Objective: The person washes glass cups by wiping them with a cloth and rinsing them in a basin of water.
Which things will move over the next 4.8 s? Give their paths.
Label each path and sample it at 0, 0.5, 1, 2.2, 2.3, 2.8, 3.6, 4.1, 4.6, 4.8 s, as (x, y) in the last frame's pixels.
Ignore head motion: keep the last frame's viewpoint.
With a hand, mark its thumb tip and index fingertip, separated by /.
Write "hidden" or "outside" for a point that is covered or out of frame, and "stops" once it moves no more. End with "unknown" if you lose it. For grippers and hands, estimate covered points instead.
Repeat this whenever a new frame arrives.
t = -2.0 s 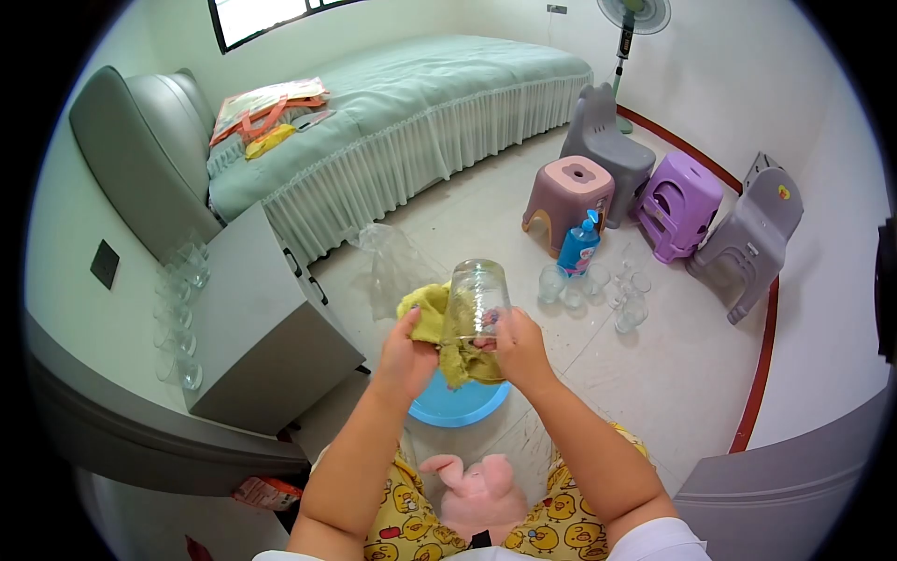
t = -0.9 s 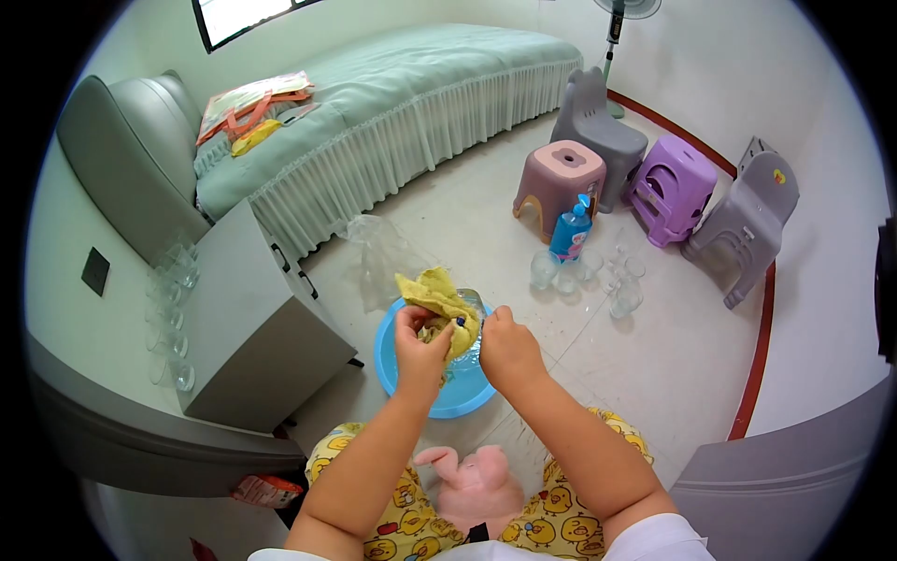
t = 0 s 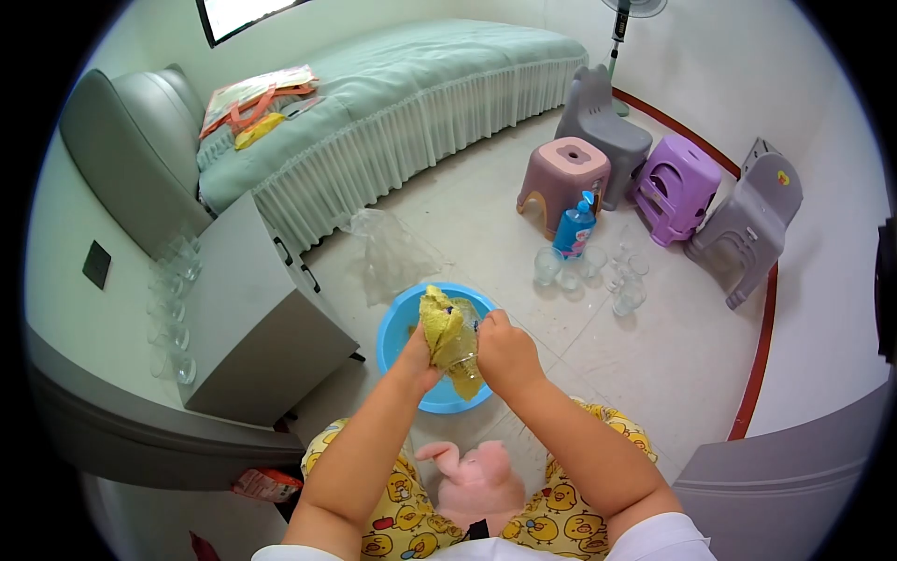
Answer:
clear glass cup: (462, 337) (469, 318) (463, 297) (459, 298) (460, 300) (450, 319) (438, 317) (453, 320) stops
yellow-green cloth: (447, 334) (458, 348) (441, 327) (420, 322) (420, 322) (411, 311) (396, 306) (413, 307) (404, 311) (396, 311)
left hand: (433, 310)/(453, 309) (451, 324)/(466, 321) (441, 315)/(438, 294) (418, 309)/(435, 300) (419, 310)/(433, 301) (409, 299)/(425, 292) (397, 293)/(399, 288) (426, 302)/(424, 292) (409, 300)/(409, 290) (398, 300)/(396, 286)
right hand: (487, 340)/(489, 337) (499, 323)/(498, 321) (469, 329)/(487, 304) (435, 331)/(469, 279) (431, 333)/(469, 281) (421, 351)/(466, 288) (457, 315)/(467, 305) (478, 303)/(465, 323) (448, 355)/(464, 298) (441, 357)/(465, 292)

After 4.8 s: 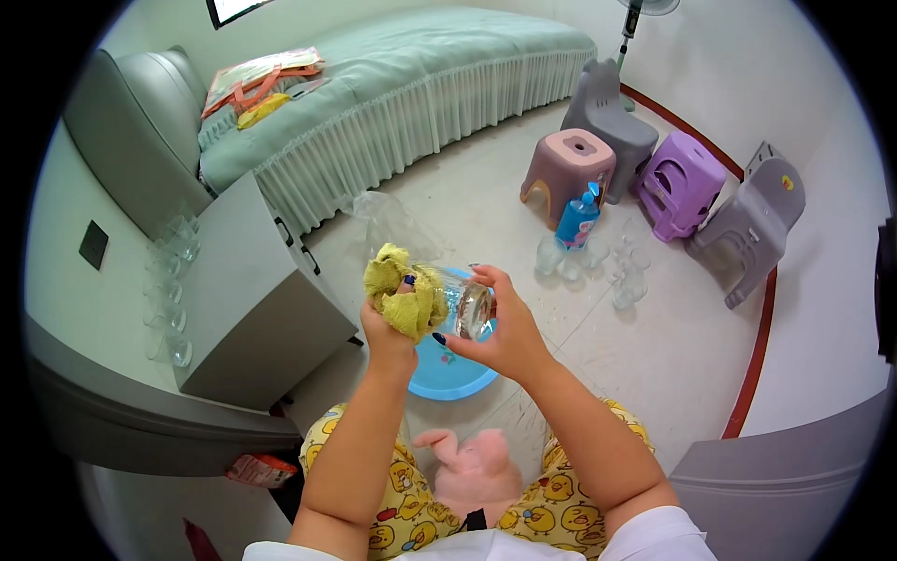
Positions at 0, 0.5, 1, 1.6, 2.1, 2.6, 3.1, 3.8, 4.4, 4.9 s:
clear glass cup: (455, 303) (462, 302) (458, 307) (460, 296) (453, 313) (474, 299) (478, 286) (480, 293) (466, 303) (462, 300)
yellow-green cloth: (404, 292) (417, 293) (412, 291) (438, 289) (412, 282) (438, 288) (376, 278) (443, 290) (461, 306) (473, 314)
left hand: (407, 279)/(404, 266) (428, 287)/(424, 273) (409, 275)/(413, 270) (475, 324)/(412, 262) (421, 281)/(414, 269) (462, 304)/(422, 276) (356, 261)/(352, 253) (438, 289)/(426, 260) (440, 296)/(448, 275) (440, 298)/(447, 281)
right hand: (449, 340)/(476, 274) (474, 295)/(466, 298) (459, 343)/(473, 281) (477, 326)/(479, 275) (454, 347)/(466, 291) (490, 286)/(483, 300) (509, 273)/(475, 295) (535, 269)/(482, 276) (499, 278)/(471, 295) (507, 275)/(477, 298)

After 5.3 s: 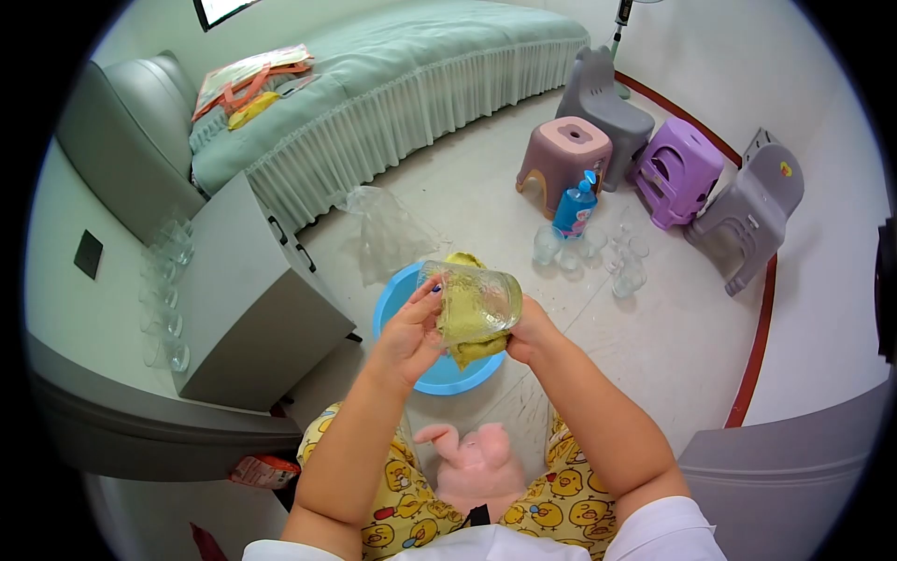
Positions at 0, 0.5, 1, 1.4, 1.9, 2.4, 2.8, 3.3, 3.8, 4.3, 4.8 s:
clear glass cup: (469, 302) (446, 301) (439, 304) (443, 312) (451, 303) (446, 305) (434, 311) (418, 309) (436, 311) (436, 315) (436, 329)
yellow-green cloth: (472, 314) (488, 293) (469, 307) (453, 326) (457, 323) (482, 309) (478, 295) (449, 300) (459, 312) (440, 333) (451, 353)
left hand: (437, 291)/(442, 275) (405, 286)/(415, 272) (407, 285)/(412, 266) (414, 289)/(423, 271) (392, 273)/(425, 270) (404, 280)/(434, 286) (384, 283)/(418, 296) (378, 276)/(411, 272) (400, 282)/(415, 278) (407, 291)/(401, 281) (411, 309)/(419, 267)
right hand: (483, 289)/(472, 288) (506, 276)/(501, 275) (492, 283)/(482, 269) (468, 300)/(452, 281) (489, 280)/(452, 285) (483, 281)/(475, 284) (473, 287)/(474, 272) (457, 336)/(444, 311) (455, 375)/(438, 309) (439, 374)/(424, 319) (472, 361)/(436, 327)

